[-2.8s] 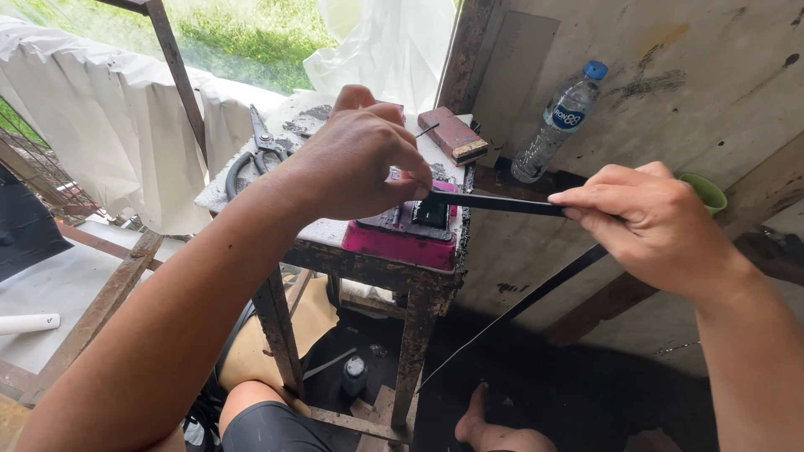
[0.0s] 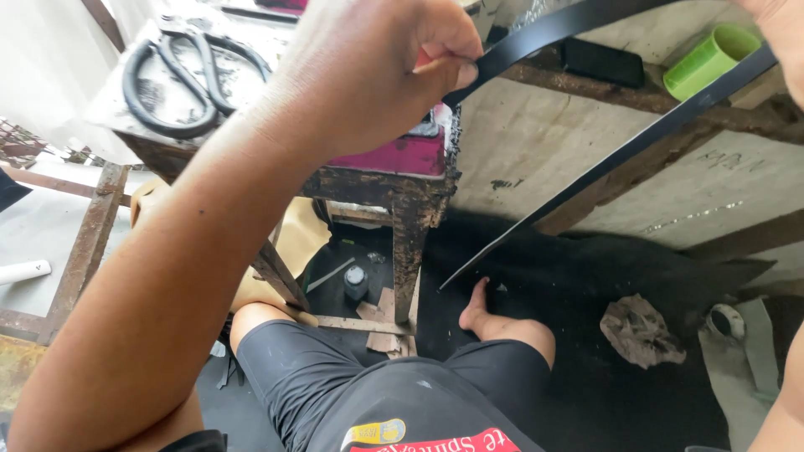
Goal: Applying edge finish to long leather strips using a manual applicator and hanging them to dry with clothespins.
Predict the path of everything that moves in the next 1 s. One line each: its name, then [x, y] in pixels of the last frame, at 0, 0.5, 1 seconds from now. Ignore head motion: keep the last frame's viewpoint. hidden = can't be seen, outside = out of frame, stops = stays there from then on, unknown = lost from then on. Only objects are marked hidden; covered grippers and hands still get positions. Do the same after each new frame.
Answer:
long black leather strip: [697, 104] [736, 116] [783, 131]

